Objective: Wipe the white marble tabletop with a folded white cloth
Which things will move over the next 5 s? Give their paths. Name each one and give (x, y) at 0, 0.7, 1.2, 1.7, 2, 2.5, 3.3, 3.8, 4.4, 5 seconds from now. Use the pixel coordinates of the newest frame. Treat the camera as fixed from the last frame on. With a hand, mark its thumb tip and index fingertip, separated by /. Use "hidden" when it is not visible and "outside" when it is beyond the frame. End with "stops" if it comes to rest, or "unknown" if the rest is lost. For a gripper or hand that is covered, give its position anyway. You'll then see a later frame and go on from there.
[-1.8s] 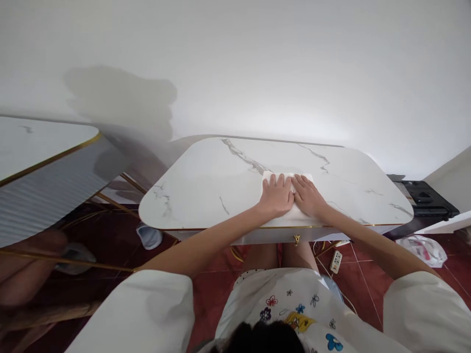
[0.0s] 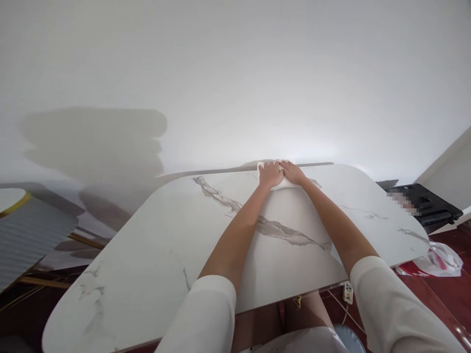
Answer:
folded white cloth: (280, 175) (283, 189) (284, 213) (289, 245) (298, 254) (299, 217) (283, 178) (282, 175) (290, 176) (296, 191)
left hand: (281, 169)/(279, 164) (283, 184)/(282, 176) (286, 208)/(286, 196) (290, 238)/(287, 216) (301, 247)/(295, 222) (302, 210)/(300, 199) (284, 172)/(284, 166) (284, 169)/(284, 164) (292, 171)/(290, 164) (299, 185)/(295, 176)
right hand: (285, 169)/(279, 163) (287, 181)/(282, 174) (292, 206)/(283, 194) (296, 235)/(286, 216) (307, 242)/(295, 222) (306, 208)/(297, 196) (289, 171)/(283, 164) (288, 168)/(282, 163) (296, 170)/(290, 164) (302, 184)/(295, 176)

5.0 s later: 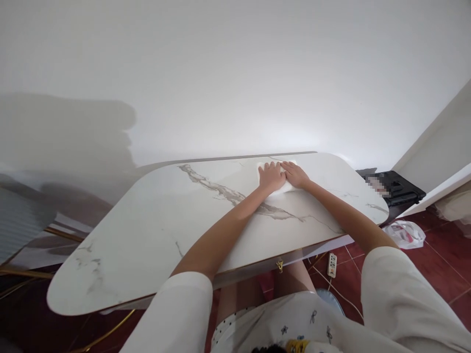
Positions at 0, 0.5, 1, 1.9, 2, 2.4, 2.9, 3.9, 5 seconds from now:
folded white cloth: (280, 177) (282, 199) (285, 224) (287, 195) (286, 188) (276, 171) (276, 164) (286, 165) (297, 199)
left hand: (282, 172)/(279, 164) (285, 193)/(283, 181) (288, 218)/(284, 199) (291, 188)/(287, 176) (289, 182)/(285, 172) (280, 165)/(277, 158) (279, 158)/(276, 152) (290, 160)/(286, 153) (301, 194)/(297, 181)
right hand: (285, 171)/(279, 164) (289, 192)/(281, 181) (292, 215)/(283, 200) (295, 186)/(286, 177) (292, 180)/(283, 173) (284, 165)/(277, 159) (281, 159)/(275, 153) (292, 160)/(286, 154) (304, 191)/(296, 180)

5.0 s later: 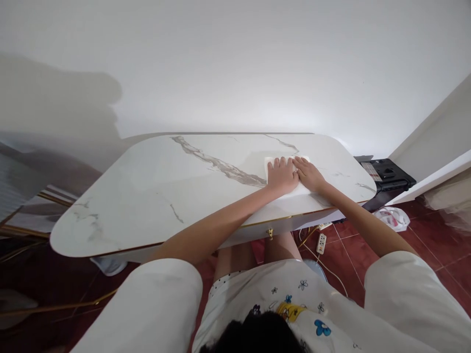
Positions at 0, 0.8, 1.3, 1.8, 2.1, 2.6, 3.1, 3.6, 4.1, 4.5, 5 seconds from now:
folded white cloth: (289, 176) (301, 194) (296, 177) (286, 156) (282, 148) (279, 144) (287, 141) (290, 146) (293, 159) (301, 174) (309, 191)
left hand: (294, 170)/(290, 159) (307, 186)/(300, 171) (301, 170)/(296, 158) (291, 149)/(288, 141) (286, 141)/(284, 135) (282, 136)/(279, 132) (293, 134)/(289, 132) (294, 141)/(291, 136) (299, 152)/(295, 147) (307, 168)/(301, 158) (317, 186)/(310, 172)
right hand: (296, 169)/(290, 159) (308, 184)/(298, 171) (299, 167)/(292, 159) (288, 148)/(284, 142) (285, 140)/(280, 136) (283, 137)/(277, 132) (294, 136)/(288, 131) (296, 141)/(291, 136) (300, 152)/(293, 146) (307, 167)/(299, 158) (317, 183)/(309, 171)

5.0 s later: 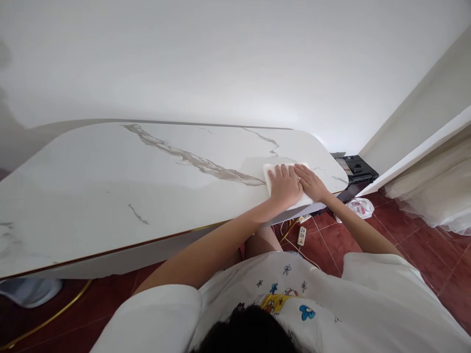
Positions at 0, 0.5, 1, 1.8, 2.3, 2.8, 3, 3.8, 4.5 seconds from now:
folded white cloth: (290, 185) (299, 183) (288, 162) (275, 141) (272, 139) (277, 138) (275, 135) (277, 144) (286, 165)
left hand: (297, 179)/(290, 166) (306, 178)/(298, 165) (294, 156)/(290, 148) (279, 134)/(276, 130) (277, 131)/(273, 127) (281, 130)/(279, 128) (279, 129)/(279, 129) (280, 137)/(280, 133) (289, 157)/(287, 152)
right hand: (297, 177)/(289, 166) (305, 176)/(296, 166) (294, 156)/(288, 149) (281, 136)/(275, 130) (278, 133)/(273, 128) (283, 132)/(278, 127) (282, 132)/(277, 128) (282, 138)/(278, 133) (291, 158)/(285, 152)

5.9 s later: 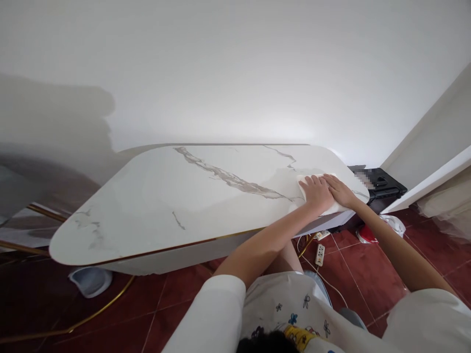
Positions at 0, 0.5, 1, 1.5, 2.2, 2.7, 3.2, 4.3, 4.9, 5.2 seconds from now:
folded white cloth: (322, 194) (305, 171) (297, 157) (295, 153) (298, 153) (305, 167) (316, 184) (330, 192) (314, 165) (309, 159)
left hand: (328, 189)/(320, 178) (310, 164)/(307, 161) (301, 151)/(300, 150) (299, 146)/(297, 145) (304, 147)/(301, 146) (311, 160)/(307, 157) (324, 178)/(318, 170) (338, 186)/(332, 175) (318, 158)/(316, 154) (313, 153)/(311, 149)
right hand: (326, 187)/(317, 178) (311, 164)/(304, 160) (303, 152)/(297, 148) (300, 147)/(294, 145) (304, 148)/(299, 144) (310, 160)/(303, 156) (322, 176)/(315, 170) (337, 182)/(327, 175) (321, 159)/(314, 154) (316, 154)/(310, 149)

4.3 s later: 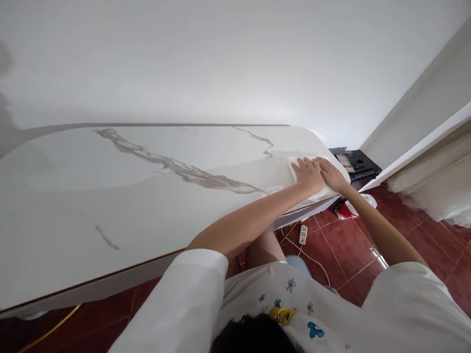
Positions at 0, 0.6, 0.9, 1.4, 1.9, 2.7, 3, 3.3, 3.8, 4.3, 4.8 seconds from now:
folded white cloth: (312, 179) (295, 150) (290, 142) (283, 137) (288, 137) (298, 152) (303, 160) (307, 168) (312, 181) (320, 185) (311, 165)
left hand: (320, 174)/(314, 161) (300, 142)/(297, 137) (293, 136)/(292, 131) (288, 130)/(285, 126) (292, 128)/(289, 125) (304, 145)/(299, 139) (310, 154)/(304, 147) (315, 162)/(309, 153) (322, 176)/(315, 164) (330, 180)/(322, 167) (319, 159)/(312, 150)
right hand: (319, 168)/(309, 160) (303, 143)/(295, 137) (297, 136)/(291, 130) (290, 131)/(284, 126) (294, 129)/(287, 125) (304, 144)/(297, 139) (309, 152)/(302, 146) (313, 160)/(306, 153) (320, 172)/(311, 163) (328, 175)/(319, 165) (318, 156)/(310, 150)

